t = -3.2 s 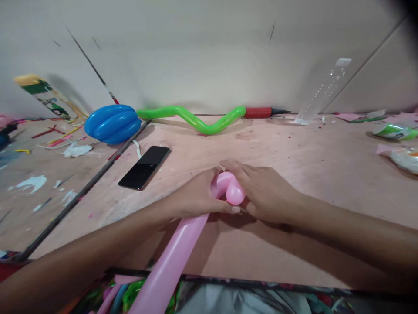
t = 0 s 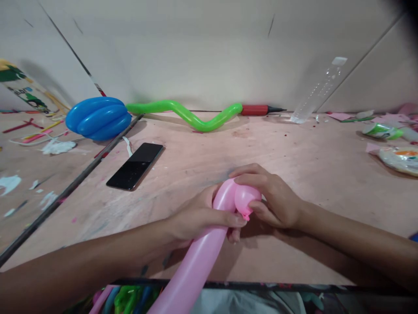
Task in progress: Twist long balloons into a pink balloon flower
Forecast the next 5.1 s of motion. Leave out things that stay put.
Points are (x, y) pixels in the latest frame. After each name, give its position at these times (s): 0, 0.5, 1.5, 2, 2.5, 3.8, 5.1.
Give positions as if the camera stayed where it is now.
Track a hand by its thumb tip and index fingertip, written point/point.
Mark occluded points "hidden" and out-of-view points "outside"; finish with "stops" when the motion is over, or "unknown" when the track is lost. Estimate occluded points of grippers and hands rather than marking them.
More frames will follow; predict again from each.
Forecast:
long pink balloon: (201, 255) (204, 259) (192, 262) (176, 276) (172, 286) (183, 254) (192, 258)
left hand: (254, 226)/(247, 205) (258, 236)/(254, 205) (245, 230)/(249, 205) (228, 216)/(235, 195) (240, 219)/(253, 201) (234, 210)/(237, 192) (247, 216)/(245, 193)
right hand: (245, 207)/(232, 187) (248, 214)/(233, 194) (245, 201)/(230, 199) (240, 217)/(249, 217) (246, 219)/(236, 229) (233, 206)/(225, 183) (241, 229)/(224, 185)

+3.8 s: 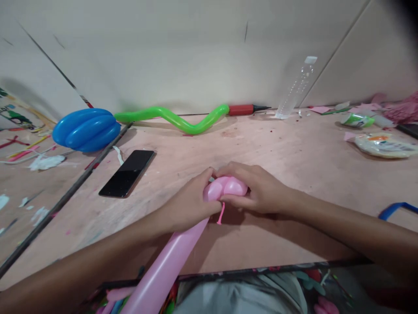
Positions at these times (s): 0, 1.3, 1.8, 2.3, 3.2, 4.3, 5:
long pink balloon: (176, 249) (185, 252) (194, 250) (183, 258) (180, 242) (175, 269) (167, 280)
left hand: (223, 205)/(225, 188) (235, 208)/(234, 187) (227, 203)/(224, 187) (228, 199)/(222, 175) (218, 186)/(209, 175) (231, 228)/(227, 196) (223, 206)/(228, 195)
right hand: (222, 200)/(214, 180) (230, 221)/(213, 182) (227, 183)/(221, 180) unknown

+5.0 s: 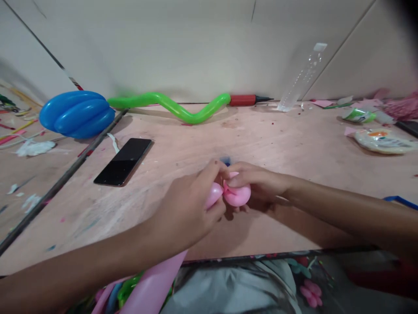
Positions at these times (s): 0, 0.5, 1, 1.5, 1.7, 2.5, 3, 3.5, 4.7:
long pink balloon: (167, 266) (181, 237) (183, 250) (184, 241) (185, 242) (192, 239) (192, 241) (194, 242) (189, 246)
left hand: (224, 197)/(229, 185) (217, 179)/(220, 171) (217, 198)/(227, 184) (223, 186)/(220, 175) (221, 189)/(219, 179) (223, 176)/(213, 173) (222, 188)/(214, 176) (227, 178)/(216, 178) (226, 189)/(225, 190)
right hand: (226, 187)/(222, 200) (228, 199)/(215, 171) (230, 180)/(223, 169) (230, 194)/(212, 185) (230, 191)/(224, 184) (227, 189)/(216, 192) (232, 184)/(227, 190) (227, 184)/(221, 165) (231, 190)/(226, 185)

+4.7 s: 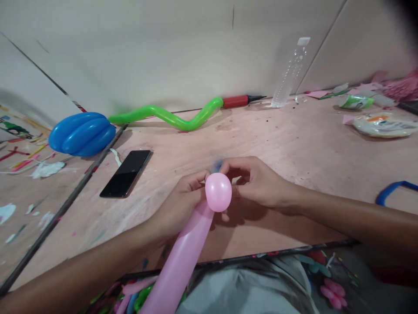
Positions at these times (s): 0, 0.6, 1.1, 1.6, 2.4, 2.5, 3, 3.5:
long pink balloon: (186, 249) (189, 249) (194, 238) (200, 230) (203, 223) (203, 224) (200, 226) (202, 227)
left hand: (220, 191)/(220, 192) (222, 197)/(216, 198) (218, 184)/(216, 188) (221, 190)/(215, 194) (224, 172)/(226, 174) (223, 170)/(227, 172) (216, 162)/(219, 166) (224, 165)/(228, 165)
right hand: (225, 191)/(220, 186) (224, 194)/(228, 195) (220, 184)/(218, 189) (219, 185)/(220, 196) (226, 172)/(224, 173) (223, 173)/(224, 171) (224, 185)/(221, 189) (227, 164)/(220, 160)

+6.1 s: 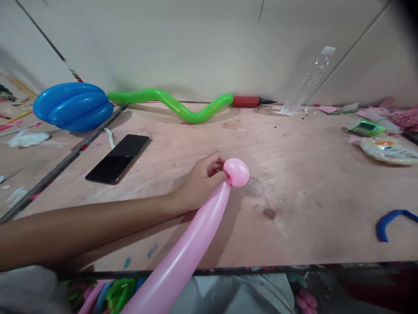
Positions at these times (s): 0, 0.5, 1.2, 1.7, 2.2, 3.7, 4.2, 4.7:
long pink balloon: (190, 246) (182, 255) (202, 221) (204, 218) (204, 222) (164, 140) (151, 164) (156, 165)
left hand: (230, 175)/(230, 173) (230, 175)/(230, 172) (224, 164)/(229, 165) (221, 163)/(224, 165) (227, 162)/(228, 166) (201, 146)/(207, 128) (209, 177)/(214, 173) (215, 177)/(211, 163)

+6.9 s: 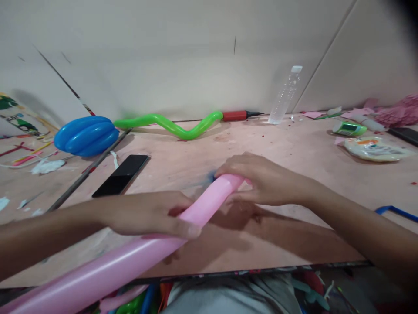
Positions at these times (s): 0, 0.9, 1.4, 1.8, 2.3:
long pink balloon: (137, 255) (167, 240) (162, 244) (161, 244) (146, 238)
right hand: (229, 193)/(219, 181) (213, 202)/(205, 167) (224, 203)/(197, 175) (226, 191)/(205, 170) (232, 190)/(211, 163)

